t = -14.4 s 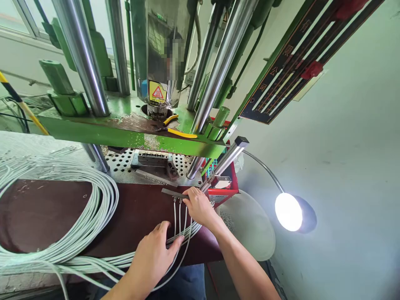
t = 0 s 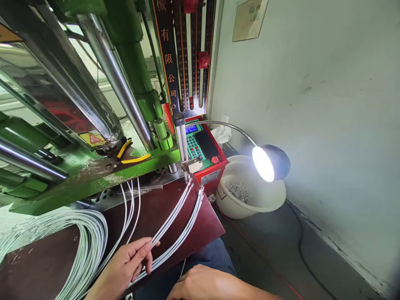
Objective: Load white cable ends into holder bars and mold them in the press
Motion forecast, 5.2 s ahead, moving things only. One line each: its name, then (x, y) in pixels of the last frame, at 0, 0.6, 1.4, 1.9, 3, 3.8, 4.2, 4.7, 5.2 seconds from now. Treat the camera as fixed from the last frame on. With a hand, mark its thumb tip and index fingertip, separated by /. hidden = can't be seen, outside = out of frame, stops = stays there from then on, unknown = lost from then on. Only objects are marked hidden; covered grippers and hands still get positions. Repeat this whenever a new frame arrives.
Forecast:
metal holder bar: (145, 190) (145, 190) (145, 190) (145, 190) hidden (179, 218) (177, 218) (173, 219) (178, 212)
bunch of four white cables: (172, 217) (179, 221) (177, 237) (175, 252) (162, 263) (173, 266) (173, 269) (174, 269) (171, 266)
left hand: (157, 244)/(156, 261) (160, 256)/(159, 267) unknown
right hand: outside outside (166, 270)/(156, 234) (166, 236)/(155, 250) (144, 195)/(145, 193) (176, 217)/(169, 213) (175, 221)/(168, 214) (174, 223)/(166, 215) (178, 215)/(170, 209)

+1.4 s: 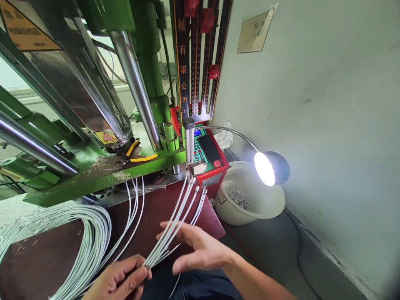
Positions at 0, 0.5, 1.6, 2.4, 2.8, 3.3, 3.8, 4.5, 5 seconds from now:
metal holder bar: (150, 188) (150, 188) hidden (181, 217) (178, 217) (174, 218) (180, 211) (174, 217) (181, 211)
bunch of four white cables: (180, 234) (179, 247) (165, 259) (176, 261) (176, 264) (177, 264) (174, 262) (176, 263) (177, 257)
right hand: (171, 263)/(161, 230) (171, 231)/(159, 245) (147, 193)/(148, 192) (180, 215)/(172, 211) (179, 219)/(171, 212) (177, 221)/(169, 213) (182, 214)/(173, 208) (177, 219)/(169, 211) (183, 214)/(175, 208)

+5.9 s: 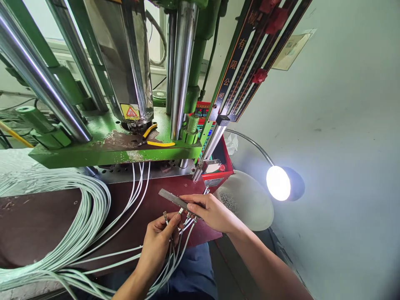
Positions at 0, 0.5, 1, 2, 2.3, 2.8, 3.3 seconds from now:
metal holder bar: (182, 204) (180, 204) (177, 206) (180, 206) (176, 209) (175, 206) (170, 199)
bunch of four white cables: (178, 247) (176, 247) (174, 248) (179, 247) (177, 249) (177, 246) (176, 231)
left hand: (182, 214)/(183, 227) (182, 214)/(181, 233) (182, 215)/(179, 228) (175, 220)/(173, 227) (174, 217)/(170, 231) (175, 214)/(170, 225) (150, 207)/(155, 195)
right hand: (187, 207)/(177, 201) (184, 208)/(175, 200) (182, 210)/(173, 199) (188, 210)/(176, 205) (185, 212)/(173, 208) (180, 210)/(170, 206) (178, 206)/(170, 199)

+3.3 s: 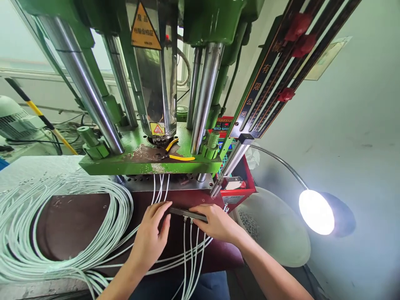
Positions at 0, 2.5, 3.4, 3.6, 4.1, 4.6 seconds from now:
metal holder bar: (188, 214) (188, 205) stops
bunch of four white cables: (159, 193) (159, 189) (165, 220) (164, 223) (219, 251) (223, 256)
bunch of four white cables: (193, 250) (194, 232) stops
left hand: (169, 220)/(173, 208) (164, 188)/(170, 188) (173, 224)/(178, 228) (170, 230)/(180, 236) (182, 251)/(205, 233) (185, 248)/(206, 237)

